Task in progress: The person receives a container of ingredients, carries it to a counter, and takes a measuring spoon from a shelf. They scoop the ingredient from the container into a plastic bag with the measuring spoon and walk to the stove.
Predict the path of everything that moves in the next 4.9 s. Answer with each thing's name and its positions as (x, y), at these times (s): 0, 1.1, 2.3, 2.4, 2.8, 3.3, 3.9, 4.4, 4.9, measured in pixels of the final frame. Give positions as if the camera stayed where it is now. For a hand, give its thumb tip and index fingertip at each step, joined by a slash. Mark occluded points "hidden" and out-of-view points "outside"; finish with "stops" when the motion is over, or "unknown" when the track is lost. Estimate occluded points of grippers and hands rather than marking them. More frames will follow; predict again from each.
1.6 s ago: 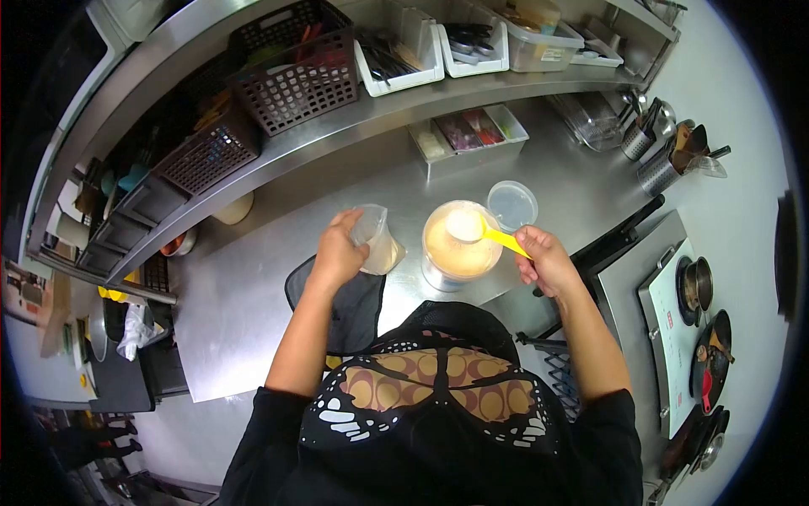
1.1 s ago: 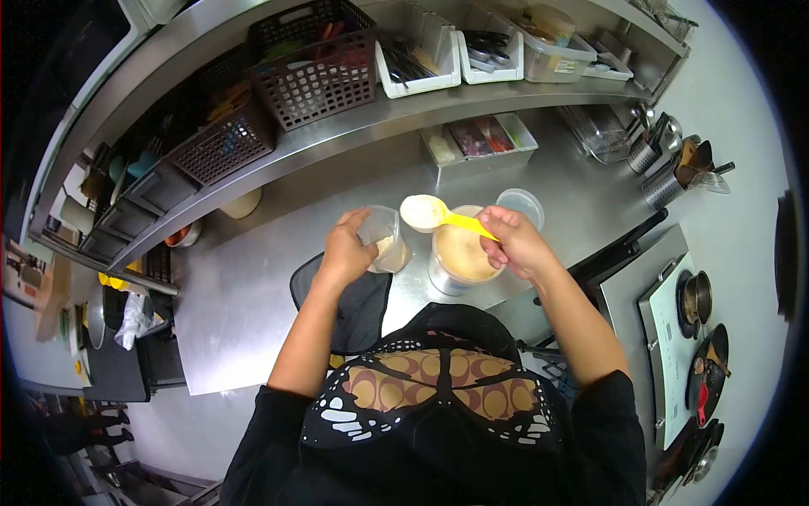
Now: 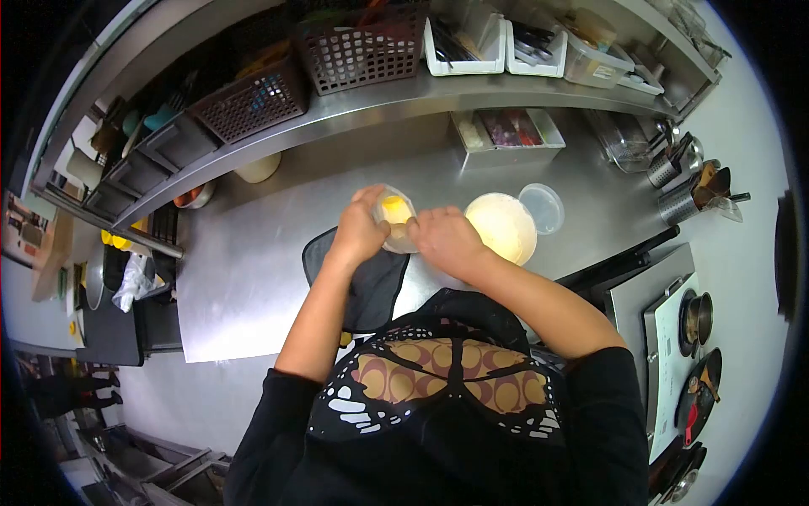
yellow measuring spoon: (401, 214) (510, 232) (520, 240) (525, 237) (521, 218) (435, 209) (407, 213) (425, 203) (461, 204)
clear plastic bag with powder: (398, 224) (413, 221) (418, 220) (419, 220) (416, 221) (416, 228) (397, 223) (402, 221) (405, 222)
left hand: (380, 223)/(381, 188) (393, 222)/(396, 190) (403, 222)/(405, 187) (404, 223)/(405, 188) (402, 224)/(402, 190) (397, 224)/(398, 187) (377, 213)/(378, 185) (386, 208)/(390, 187) (383, 222)/(389, 195)
right hand: (426, 238)/(426, 232) (521, 257)/(522, 252) (552, 247)/(539, 247) (558, 246)/(546, 247) (559, 227)/(545, 229) (463, 206)/(456, 205) (434, 243)/(430, 232) (454, 228)/(449, 219) (495, 216)/(489, 207)

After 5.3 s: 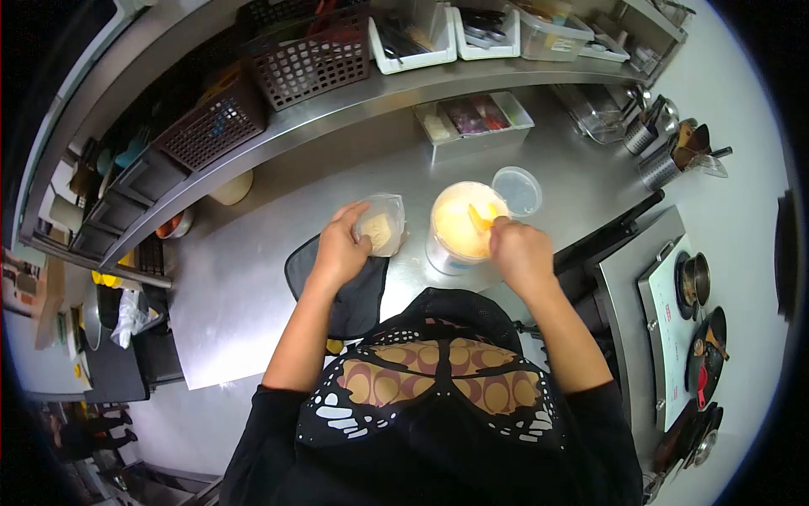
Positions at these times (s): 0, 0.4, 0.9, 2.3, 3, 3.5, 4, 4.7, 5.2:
yellow measuring spoon: (482, 220) (459, 234) (491, 223) (388, 217) (629, 341) hidden hidden outside (600, 490)
clear plastic bag with powder: (380, 225) (382, 224) (384, 222) (371, 224) (376, 224) hidden hidden (337, 243) (331, 235)
left hand: (362, 238)/(365, 205) (365, 238)/(367, 204) (366, 228)/(366, 195) (349, 221)/(347, 187) (344, 217)/(348, 186) unknown
right hand: (497, 232)/(502, 234) (472, 234)/(472, 233) (526, 220)/(518, 227) (414, 248)/(411, 234) (624, 376)/(622, 366) unknown

